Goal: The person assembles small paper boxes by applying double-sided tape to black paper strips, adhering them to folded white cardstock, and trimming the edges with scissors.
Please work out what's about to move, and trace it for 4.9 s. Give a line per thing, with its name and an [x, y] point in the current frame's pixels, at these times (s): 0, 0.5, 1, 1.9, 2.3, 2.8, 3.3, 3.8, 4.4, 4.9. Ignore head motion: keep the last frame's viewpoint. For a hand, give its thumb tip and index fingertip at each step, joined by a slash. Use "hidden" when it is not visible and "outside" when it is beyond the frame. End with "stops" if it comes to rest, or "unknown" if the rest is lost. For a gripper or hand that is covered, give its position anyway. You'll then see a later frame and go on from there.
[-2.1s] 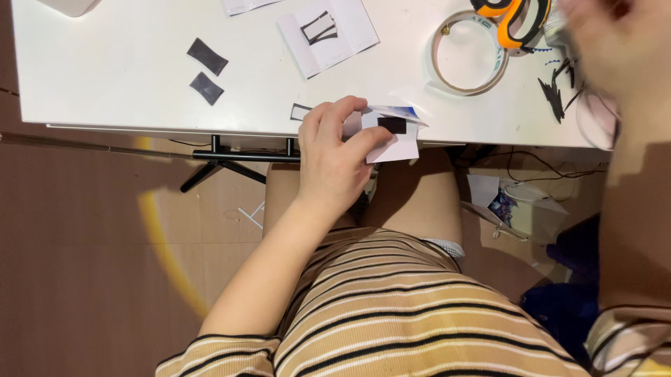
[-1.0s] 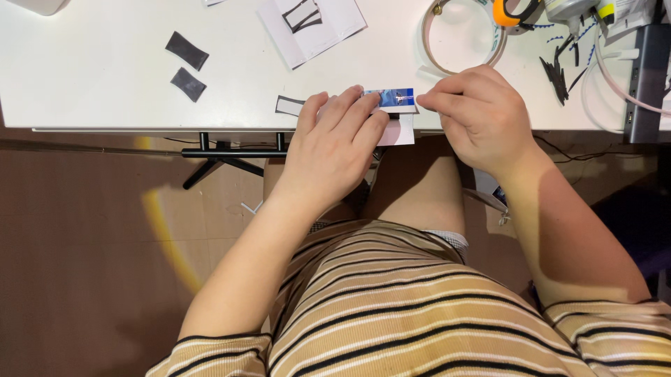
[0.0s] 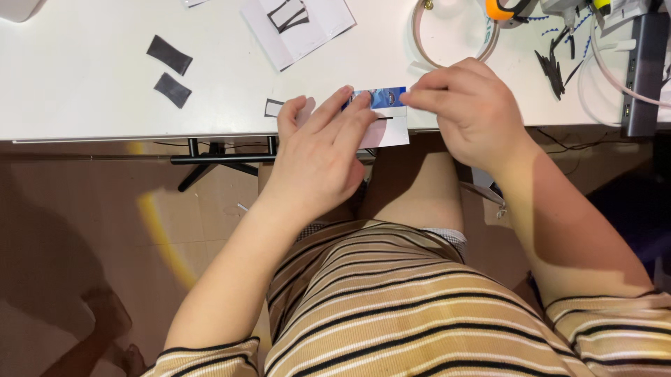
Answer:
blue printed paper wrapper: [377, 113] [378, 114] [403, 124] [409, 104] [414, 101] [421, 91] [417, 95] [418, 95] [419, 96] [424, 95]
white tape backing strip: hidden hidden hidden [407, 103] [411, 101] [420, 92] [415, 93] [417, 93] [417, 95] [455, 82]
left hand: [343, 158]/[370, 116] [344, 148]/[363, 120] [364, 138]/[383, 120] [390, 162]/[397, 112] [392, 106]/[389, 71] [407, 97]/[391, 62] [409, 109]/[395, 98] stops
right hand: [438, 94]/[405, 98] [437, 92]/[409, 87] [413, 95]/[428, 98] [453, 60]/[441, 38] [486, 52]/[482, 37] [433, 108]/[430, 108] [429, 118]/[428, 117] [428, 121]/[437, 127] [429, 122]/[433, 112] [509, 77]/[505, 80]

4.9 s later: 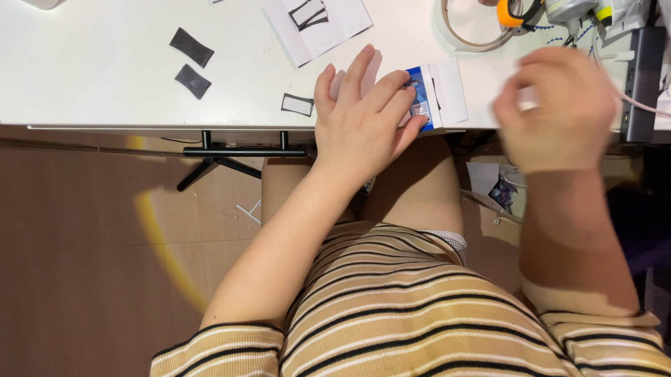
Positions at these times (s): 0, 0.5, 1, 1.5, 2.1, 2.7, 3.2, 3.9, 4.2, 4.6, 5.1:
white tape backing strip: [466, 85] [506, 74] [548, 62] stops
left hand: [420, 108]/[404, 95] [418, 114]/[401, 109] [419, 114]/[409, 100] [418, 115]/[409, 97] [419, 112]/[408, 95] [423, 105]/[415, 96] stops
right hand: [516, 82]/[513, 84] [521, 98]/[506, 86] [464, 96]/[452, 89] [439, 88]/[433, 73] [436, 89]/[422, 80] [443, 107]/[445, 76] [439, 113]/[427, 84] [444, 113]/[425, 83] [442, 103]/[426, 84] [447, 97]/[427, 83] [445, 100]/[431, 85]

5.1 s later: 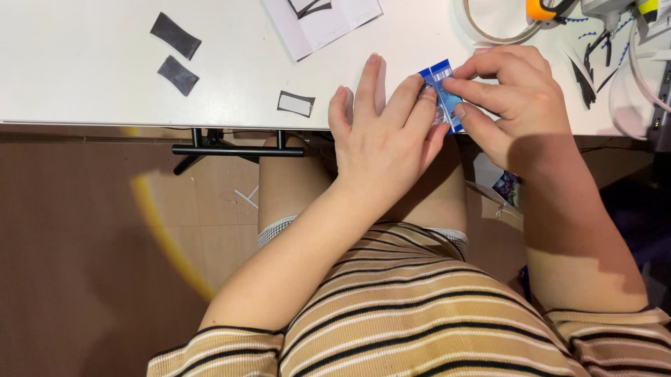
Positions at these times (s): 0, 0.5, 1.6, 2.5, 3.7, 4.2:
left hand: [440, 108]/[426, 98] [441, 109]/[426, 96] [439, 113]/[424, 93] [439, 115]/[425, 95] [418, 132]/[440, 92] [417, 129]/[438, 94]
right hand: [458, 100]/[444, 83] [446, 100]/[446, 85] [441, 81]/[457, 85] [457, 80]/[471, 80] [447, 63]/[466, 70] [434, 72]/[466, 73]

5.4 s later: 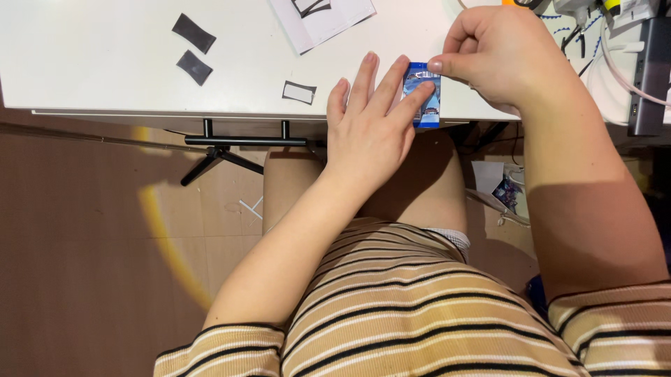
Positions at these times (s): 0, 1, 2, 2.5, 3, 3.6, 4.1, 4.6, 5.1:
blue printed paper wrapper: [423, 95] [426, 87] [429, 80] [430, 80] [429, 82] [427, 87] [431, 83] [438, 99] [438, 136]
left hand: [406, 121]/[427, 84] [417, 104]/[430, 73] [415, 117]/[431, 68] [414, 117]/[429, 68] [414, 116]/[429, 71] [389, 131]/[435, 93] [412, 136]/[438, 87] [406, 136]/[410, 84] [415, 136]/[411, 123]
right hand: [429, 64]/[450, 67] [446, 113]/[446, 82] [453, 99]/[445, 70] [455, 91]/[444, 66] [443, 64]/[443, 54] [417, 50]/[451, 55] [452, 78]/[453, 62] [432, 115]/[451, 81] [442, 147]/[451, 114]

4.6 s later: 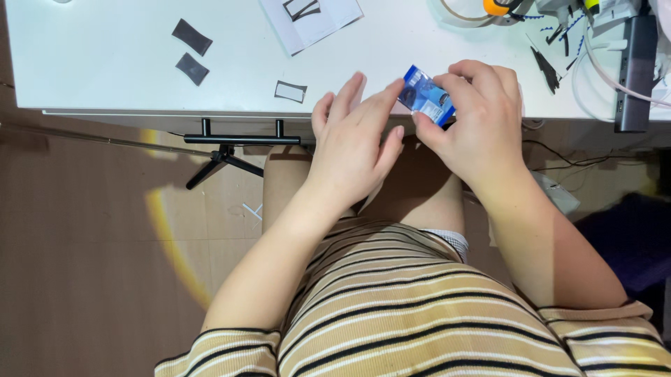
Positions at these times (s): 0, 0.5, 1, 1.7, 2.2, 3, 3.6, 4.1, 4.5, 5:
blue printed paper wrapper: [426, 96] [425, 132] [423, 184] [424, 207] [424, 217] [417, 185] [439, 209] [427, 236] [435, 229] [429, 232]
left hand: [394, 132]/[397, 82] [403, 132]/[399, 119] [409, 168]/[418, 168] [407, 185]/[416, 187] [406, 194]/[415, 193] [387, 183]/[389, 172] [413, 218]/[410, 209] [396, 213]/[407, 208] [409, 218]/[413, 206] [401, 227]/[401, 219]
right hand: [421, 113]/[438, 79] [430, 143]/[437, 110] [405, 203]/[424, 151] [396, 219]/[415, 188] [402, 218]/[418, 192] [450, 233]/[471, 191] [423, 223]/[426, 204] [429, 242]/[434, 223] [419, 245]/[427, 229] [419, 246]/[421, 228]

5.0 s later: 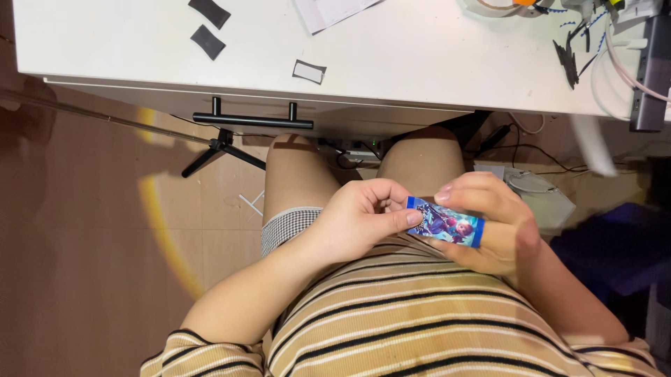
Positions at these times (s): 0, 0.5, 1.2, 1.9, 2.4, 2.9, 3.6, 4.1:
blue printed paper wrapper: [446, 222] [434, 217] [437, 205] [450, 204] [459, 171] [422, 65] stops
black paper strip with white tape: [309, 71] [309, 71] [309, 71] [309, 71] [309, 71] [312, 75] [414, 164] [424, 153]
left hand: [416, 216]/[415, 209] [409, 216]/[409, 209] [412, 204]/[412, 196] [422, 204]/[421, 197] [419, 163]/[421, 152] [295, 80]/[302, 57] [403, 168]/[401, 158] [411, 165]/[418, 162]
right hand: [435, 235]/[437, 217] [424, 235]/[425, 214] [432, 225]/[436, 209] [434, 220]/[439, 203] [461, 190]/[462, 176] [433, 101]/[441, 90] [415, 166]/[423, 147] [435, 171]/[442, 160]

